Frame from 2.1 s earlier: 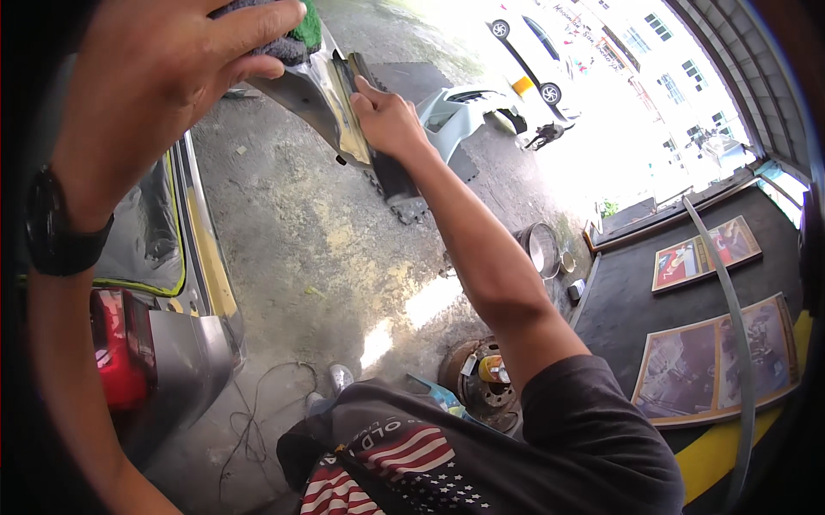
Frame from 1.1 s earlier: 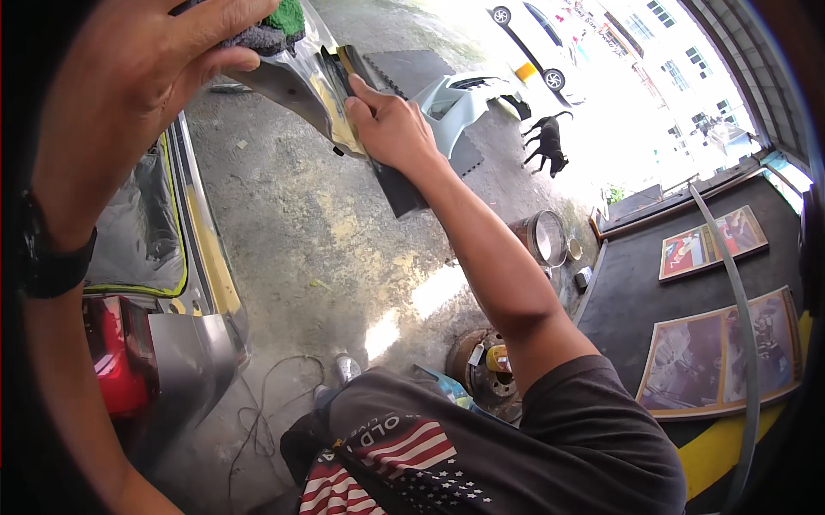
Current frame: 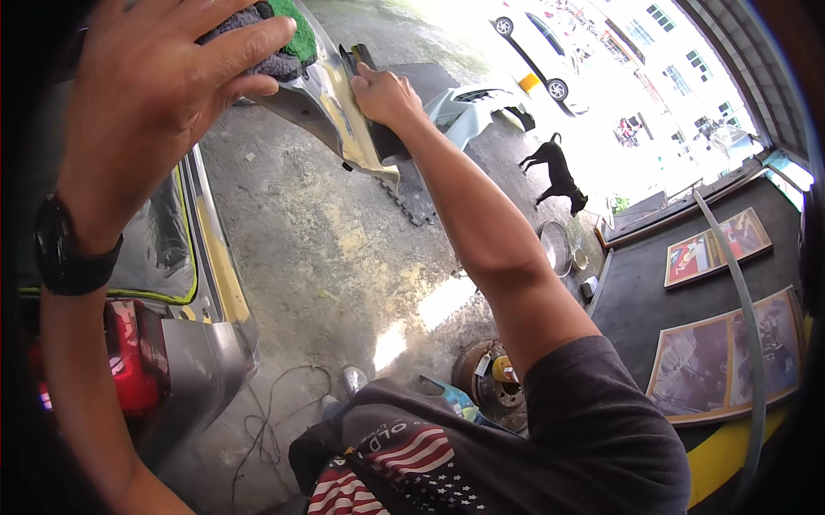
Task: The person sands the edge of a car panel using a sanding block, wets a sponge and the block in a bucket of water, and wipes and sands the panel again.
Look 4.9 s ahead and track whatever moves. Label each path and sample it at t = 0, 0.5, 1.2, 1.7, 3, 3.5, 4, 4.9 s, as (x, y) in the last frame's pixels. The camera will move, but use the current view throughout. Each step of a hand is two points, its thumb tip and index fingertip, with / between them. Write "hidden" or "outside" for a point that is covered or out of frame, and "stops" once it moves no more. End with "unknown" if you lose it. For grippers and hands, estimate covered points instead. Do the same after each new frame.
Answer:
long black sandpaper sanding block: (374, 106) (387, 127) (376, 107) (380, 100) (470, 390) (512, 343) (499, 325) (503, 332)
green and grey cloth: (281, 41) (281, 43) (280, 40) (277, 31) (315, 113) (284, 65) (304, 130) (318, 77)
left hand: (216, 85)/(261, 28) (232, 89)/(266, 34) (247, 89)/(290, 27) (251, 90)/(282, 27) (303, 133)/(308, 126) (286, 79)/(275, 72) (308, 157)/(302, 139) (362, 115)/(324, 72)
right hand: (357, 87)/(362, 72) (365, 98)/(366, 81) (358, 86)/(362, 70) (369, 86)/(373, 76) (471, 377)/(473, 369) (510, 337)/(510, 329) (498, 321)/(498, 312) (500, 333)/(499, 324)

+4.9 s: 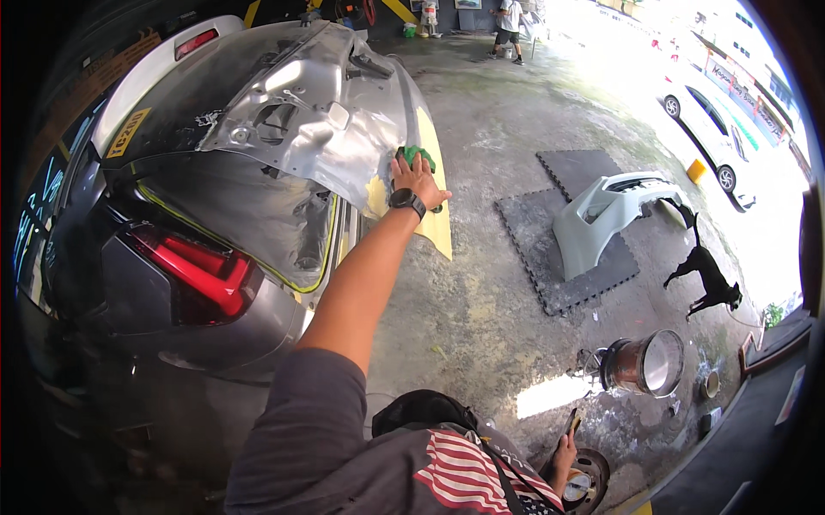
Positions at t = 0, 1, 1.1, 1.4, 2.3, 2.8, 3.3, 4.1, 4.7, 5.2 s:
long black sandpaper sanding block: (569, 438) (534, 467) (533, 471) (521, 492) (612, 440) (623, 416) (631, 404) (633, 390) (664, 372) (663, 334)
green and grey cloth: (414, 161) (416, 253) (420, 268) (418, 354) (565, 350) (653, 361) (617, 376) (639, 368) stops
blue plastic pipe: hidden hidden hidden hidden hidden hidden hidden (631, 358) (678, 358) (668, 337)
left hand: (448, 193)/(421, 157) (432, 272)/(439, 252) (431, 283)/(440, 267) (413, 356)/(415, 349) (556, 345)/(548, 336) (641, 365)/(639, 357) (614, 371)/(609, 368) (629, 366)/(625, 362) (670, 368)/(669, 357) (657, 349)/(660, 324)
right hand: (563, 437)/(570, 429) (520, 475)/(523, 471) (518, 478)/(520, 475) (513, 496)/(517, 490) (627, 430)/(624, 432) (633, 405)/(626, 406) (642, 397)/(628, 402) (638, 393)/(636, 396) (662, 376)/(663, 370) (661, 340)/(659, 338)

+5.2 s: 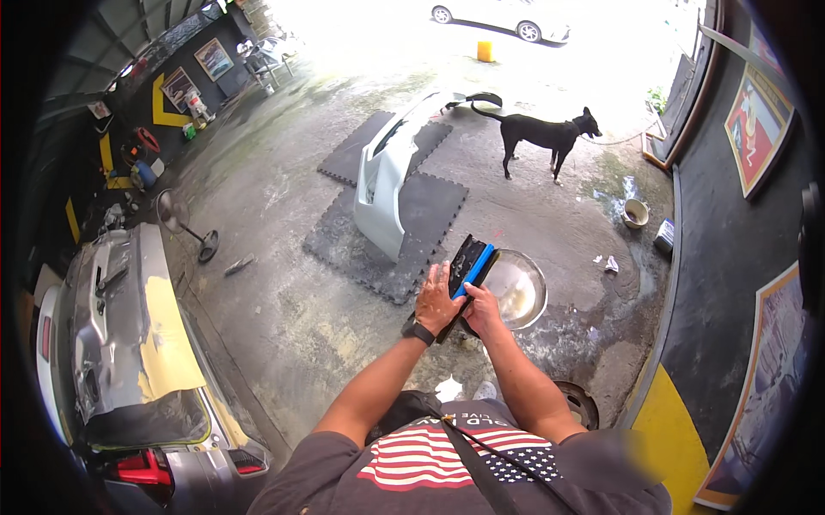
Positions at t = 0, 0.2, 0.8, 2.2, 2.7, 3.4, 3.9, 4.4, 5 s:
long black sandpaper sanding block: (462, 277) (430, 292) (337, 326) (295, 338) (217, 359) (182, 357) (181, 367) (178, 361) (166, 338)
blue plastic pipe: (472, 274) (434, 292) hidden hidden hidden hidden hidden hidden hidden
left hand: (462, 300)/(448, 272) (421, 308)/(402, 286) (331, 362)/(322, 344) (300, 362)/(282, 352) (130, 395)/(122, 390) (97, 386)/(95, 387) (82, 395)/(81, 394) (114, 404)/(100, 394) (111, 402)/(102, 398)
right hand: (466, 283)/(464, 281) (429, 291)/(431, 291) (332, 332)/(332, 334) (291, 339)/(293, 337) (206, 355)/(216, 348) (165, 346)/(179, 344) (164, 355)/(178, 354) (162, 351)/(174, 349) (156, 336)/(167, 331)

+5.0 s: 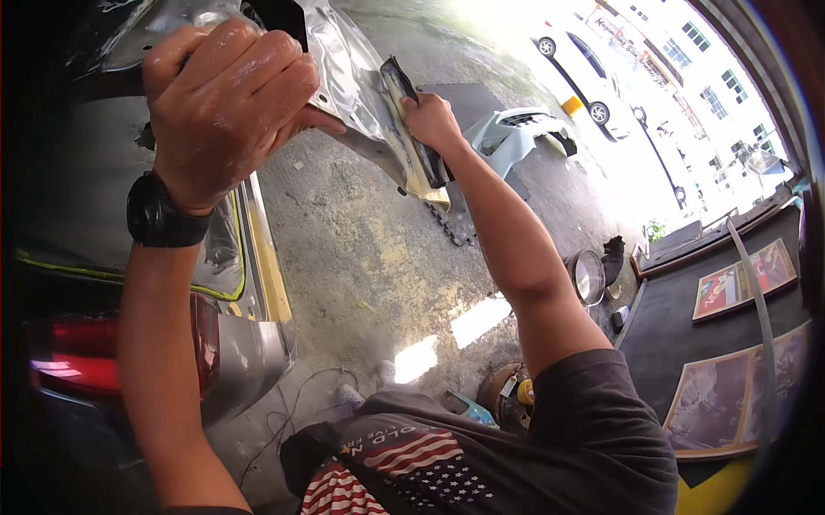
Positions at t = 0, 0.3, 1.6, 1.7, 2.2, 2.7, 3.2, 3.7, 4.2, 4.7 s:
long black sandpaper sanding block: (414, 124) (435, 193) (408, 115) (413, 137) (413, 133) (416, 134) (424, 140) (445, 156) (467, 181) (432, 140)
left hand: (336, 111)/(301, 72) (337, 110)/(302, 74) (332, 110)/(304, 72) (330, 109)/(305, 71) (329, 105)/(307, 76) (333, 107)/(307, 75) (332, 113)/(313, 84) (344, 91)/(325, 81) (331, 83)/(320, 86) (337, 108)/(329, 85)
right hand: (408, 107)/(414, 116) (419, 153)/(422, 163) (400, 100)/(407, 114) (404, 117)/(412, 131) (404, 115)/(408, 127) (408, 119)/(411, 131) (415, 122)/(420, 133) (426, 127)/(433, 141) (434, 138)/(433, 137) (421, 121)/(428, 131)

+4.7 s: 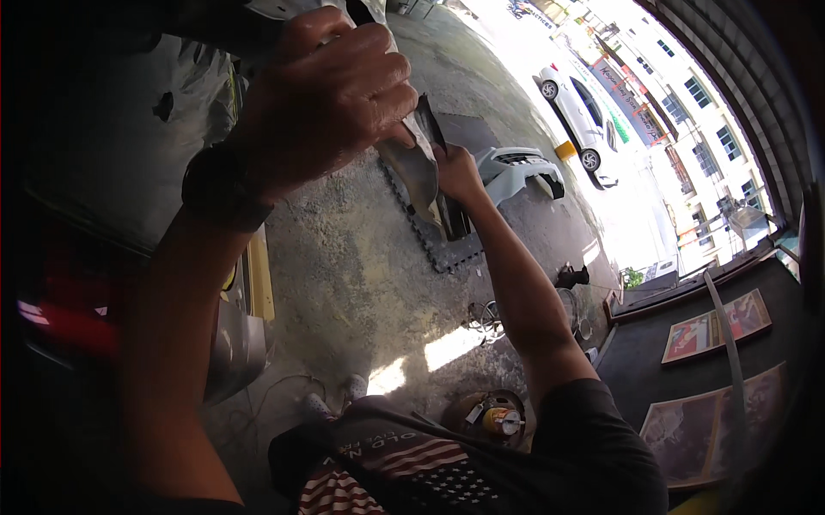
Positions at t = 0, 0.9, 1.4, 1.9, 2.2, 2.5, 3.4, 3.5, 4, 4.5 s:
long black sandpaper sanding block: (442, 167) (431, 143) (429, 142) (433, 142) (444, 212) (433, 162) (429, 147) (428, 164) stops
left hand: (394, 124)/(396, 102) (392, 121)/(382, 92) (384, 120)/(381, 94) (382, 126)/(379, 104) (387, 134)/(378, 106) (389, 132)/(388, 89) (397, 126)/(378, 96) (398, 127)/(380, 96) (389, 121)/(382, 93) (392, 129)/(388, 90)
right hand: (436, 148)/(439, 158) (429, 129)/(426, 140) (425, 132)/(423, 144) (429, 133)/(430, 145) (437, 173)/(435, 181) (428, 146)/(428, 159) (426, 137)/(427, 150) (426, 149)/(426, 161) (430, 151)/(429, 166) (431, 151)/(432, 164)

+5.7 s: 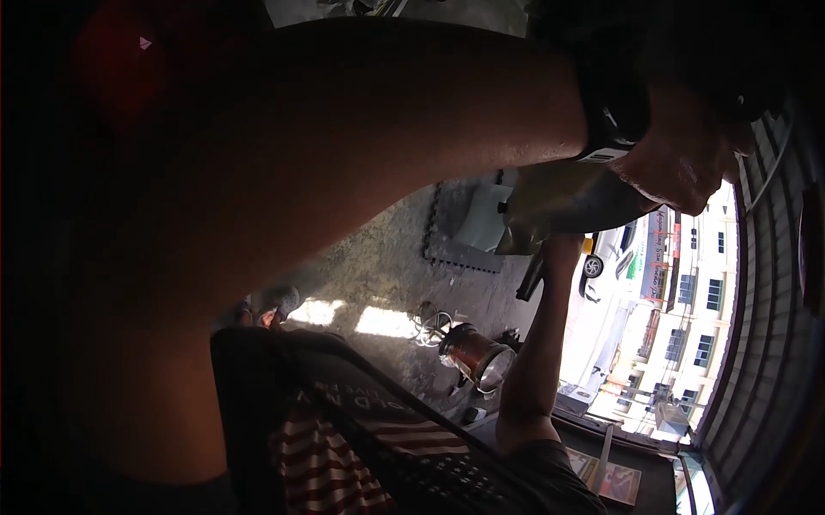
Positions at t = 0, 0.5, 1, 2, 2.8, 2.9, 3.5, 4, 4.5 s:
long black sandpaper sanding block: (535, 268) (522, 267) (523, 229) (518, 228) (517, 232) (517, 231) (542, 189) (547, 181) (549, 186)
left hand: (659, 190)/(653, 176) (641, 169)/(633, 155) (618, 169)/(640, 161) (619, 177)/(643, 159) (635, 182)/(662, 163) (633, 179)/(661, 160) (631, 164)/(663, 163) (626, 171)/(661, 163) (622, 169)/(661, 162)
right hand: (560, 219)/(560, 202) (544, 210)/(545, 198) (549, 203)/(537, 206) (542, 202)/(525, 208) (544, 203)/(523, 211) (544, 200)/(523, 209) (556, 178)/(537, 184) stops

